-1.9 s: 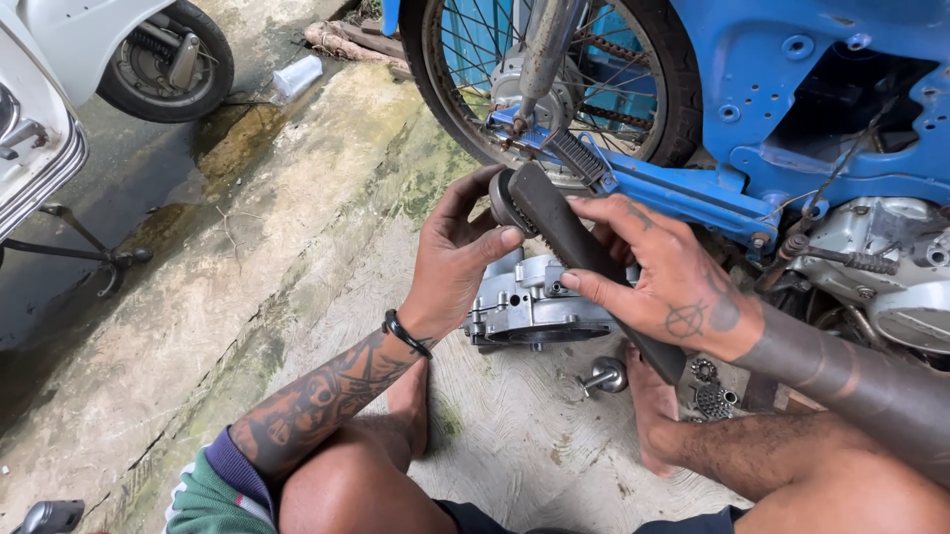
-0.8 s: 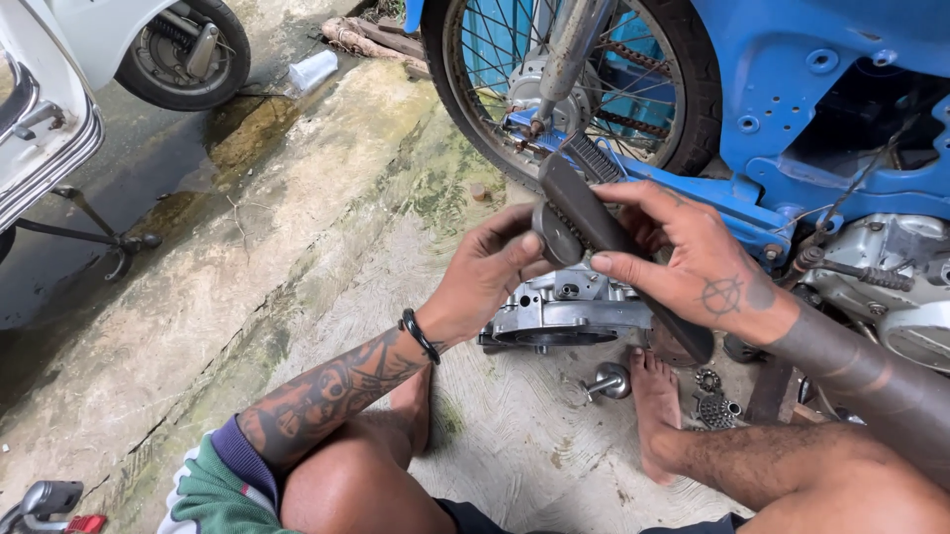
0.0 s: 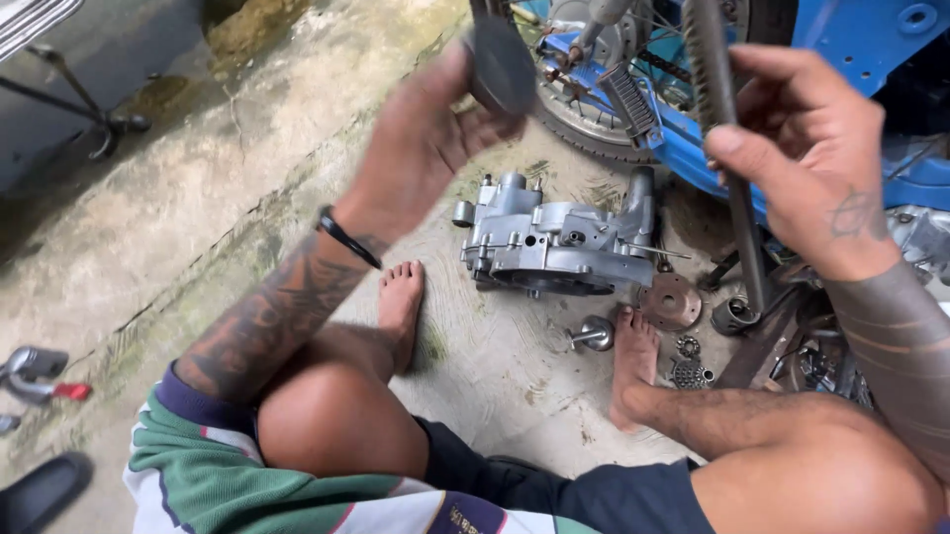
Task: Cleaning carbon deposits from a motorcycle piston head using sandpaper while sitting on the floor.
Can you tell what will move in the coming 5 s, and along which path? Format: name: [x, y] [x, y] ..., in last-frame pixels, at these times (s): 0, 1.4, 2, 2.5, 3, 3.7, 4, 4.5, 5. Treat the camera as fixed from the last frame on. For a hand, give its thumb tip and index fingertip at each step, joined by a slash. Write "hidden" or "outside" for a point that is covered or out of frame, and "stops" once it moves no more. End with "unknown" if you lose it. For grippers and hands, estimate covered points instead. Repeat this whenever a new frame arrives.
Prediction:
carbon-coated motorcycle piston: [500, 65] outside [333, 381] [399, 278] [471, 329] [474, 333] [468, 339] [468, 329] [458, 329]
flat metal bar with dark sandpaper: [729, 148] hidden [239, 465] [295, 149] [511, 312] [506, 327] [521, 321] [510, 317] [499, 322]
left hand: [453, 60]/[510, 45] outside [279, 396]/[330, 364] [370, 276]/[406, 270] [441, 333]/[473, 311] [452, 352]/[474, 323] [452, 353]/[474, 326] [452, 345]/[468, 321] [438, 335]/[462, 317]
right hand: [716, 141]/[729, 55] [776, 372]/[761, 413] [171, 458]/[82, 399] [332, 167]/[300, 123] [502, 331]/[502, 290] [489, 346]/[464, 322] [505, 341]/[479, 322] [498, 338]/[465, 325] [490, 344]/[455, 337]

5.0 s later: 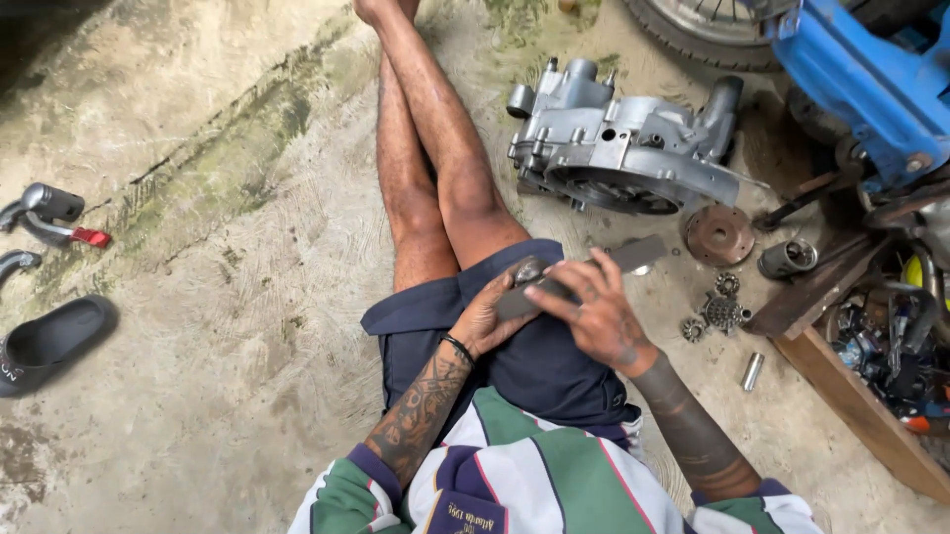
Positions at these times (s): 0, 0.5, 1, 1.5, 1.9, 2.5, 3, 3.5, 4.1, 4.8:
carbon-coated motorcycle piston: [528, 273] [531, 268] [530, 269] [536, 275] [533, 272] [535, 288] [537, 295] [532, 279] stops
flat metal bar with dark sandpaper: [580, 277] [572, 269] [565, 272] [579, 272] [577, 272] [593, 258] [586, 270] [575, 286] [584, 280] [587, 283]

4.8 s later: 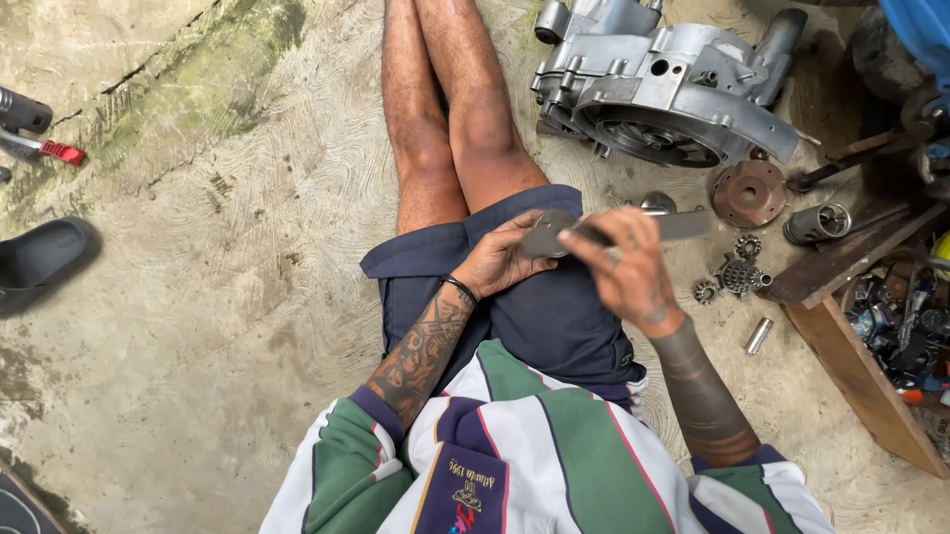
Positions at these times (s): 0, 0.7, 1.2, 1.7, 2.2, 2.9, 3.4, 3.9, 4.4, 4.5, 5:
carbon-coated motorcycle piston: [554, 225] [555, 251] [554, 230] [606, 214] [591, 234] [578, 217] [579, 233] [568, 231] [563, 219] [568, 237] [576, 236]
flat metal bar with dark sandpaper: [615, 233] [615, 234] [596, 247] [653, 227] [672, 209] [630, 231] [650, 216] [661, 215] [638, 235] [650, 227] [663, 226]
left hand: [532, 226]/[552, 211] [534, 235]/[555, 221] [533, 234]/[552, 218] [579, 218]/[606, 195] [568, 224]/[594, 205] [560, 218]/[585, 207] [556, 209]/[585, 203] [549, 198]/[577, 226] [545, 208]/[574, 211] [547, 208]/[574, 216] [555, 214]/[577, 209]
right hand: [582, 248]/[560, 232] [587, 250]/[569, 233] [573, 266]/[553, 253] [616, 241]/[602, 222] [621, 228]/[603, 212] [599, 248]/[574, 236] [608, 231]/[590, 211] [613, 236]/[591, 218] [605, 248]/[580, 233] [603, 247]/[580, 234] [622, 243]/[596, 227]

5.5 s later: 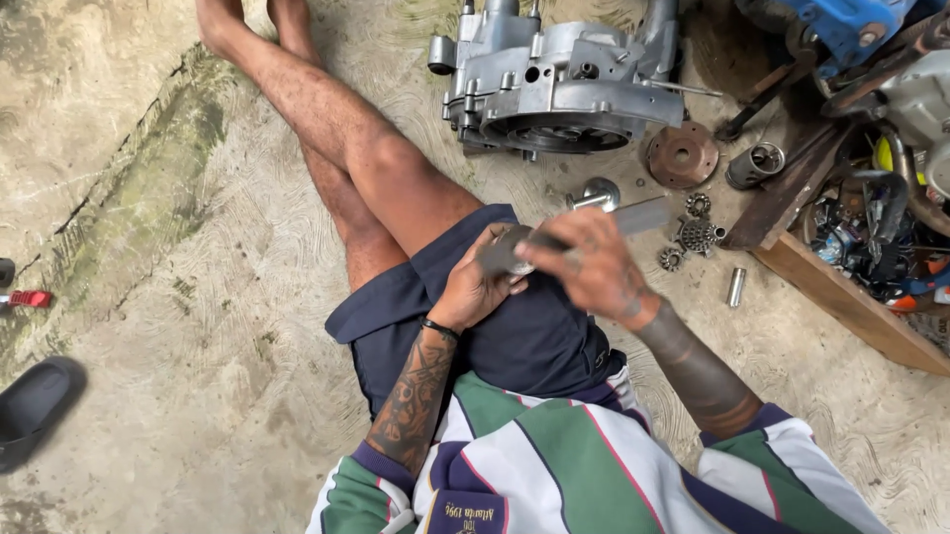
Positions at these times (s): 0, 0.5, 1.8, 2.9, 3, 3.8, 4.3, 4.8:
carbon-coated motorcycle piston: [514, 254] [516, 244] [520, 263] [519, 260] [510, 248] [521, 256] [531, 257] [533, 251]
flat metal bar with dark sandpaper: [573, 236] [565, 252] [582, 233] [600, 221] [567, 254] [572, 251] [586, 225] [588, 215]
right hand: [548, 252]/[520, 245] [541, 268]/[512, 265] [546, 258]/[520, 246] [557, 253]/[531, 244] [545, 271]/[515, 264] [547, 263]/[520, 256] [552, 250]/[530, 239] [559, 240]/[538, 225]

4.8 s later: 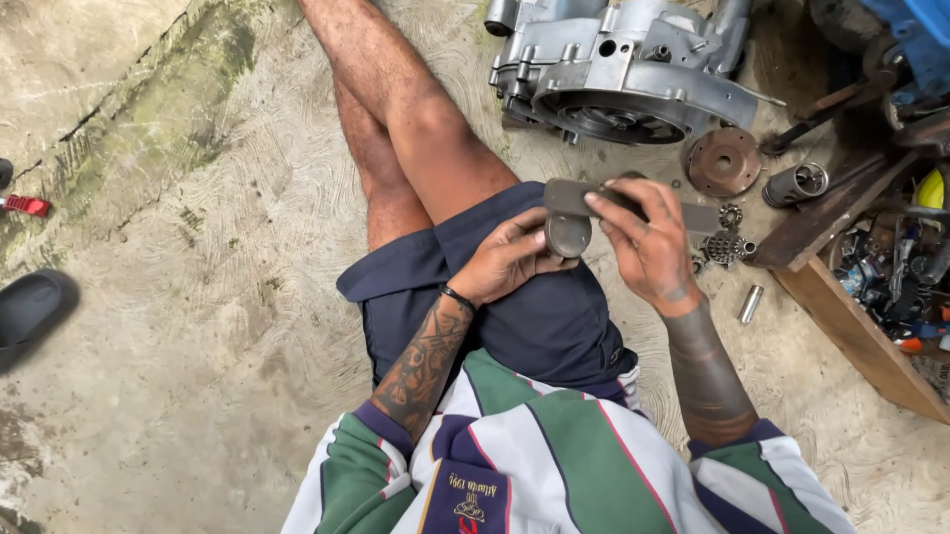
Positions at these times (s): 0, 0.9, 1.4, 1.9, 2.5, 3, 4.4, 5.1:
carbon-coated motorcycle piston: [567, 236] [548, 224] [543, 229] [537, 225] [542, 238] [540, 218] [541, 220] [543, 234]
flat metal bar with dark sandpaper: [632, 208] [611, 212] [602, 209] [579, 226] [583, 227] [574, 234] [576, 235] [601, 212]
left hand: [543, 236]/[563, 211] [525, 211]/[548, 208] [521, 208]/[542, 211] [517, 214]/[534, 208] [522, 218]/[539, 208] [522, 218]/[538, 214] stops
right hand: [597, 229]/[579, 210] [578, 228]/[560, 207] [573, 225]/[554, 203] [559, 237]/[537, 220] [562, 236]/[545, 219] [552, 250]/[530, 240] [554, 246]/[532, 237] [575, 231]/[556, 217]

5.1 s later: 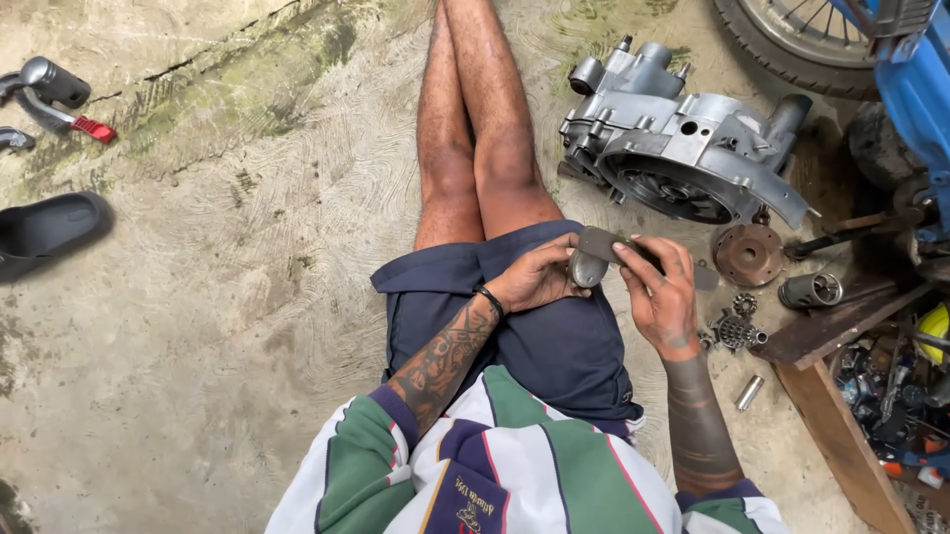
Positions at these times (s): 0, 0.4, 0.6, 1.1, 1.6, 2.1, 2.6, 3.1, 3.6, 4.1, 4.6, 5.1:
carbon-coated motorcycle piston: [586, 268] [585, 254] [583, 264] [587, 263] [586, 245] [588, 247] [591, 266] [595, 263] [597, 252] [594, 258] [599, 263] [596, 255]
flat metal bar with dark sandpaper: [647, 261] [613, 281] [631, 269] [633, 259] [621, 273] [620, 276] [634, 270] [646, 260] [637, 272] [633, 277] [657, 254] [634, 274]
right hand: [616, 273]/[605, 255] [597, 287]/[586, 267] [603, 279]/[596, 256] [607, 270]/[601, 247] [600, 274]/[592, 252] [599, 281]/[591, 260] [605, 273]/[598, 251] [619, 268]/[611, 247] [611, 276]/[596, 257] [607, 281]/[591, 263] [623, 267]/[609, 246] [611, 276]/[593, 260]

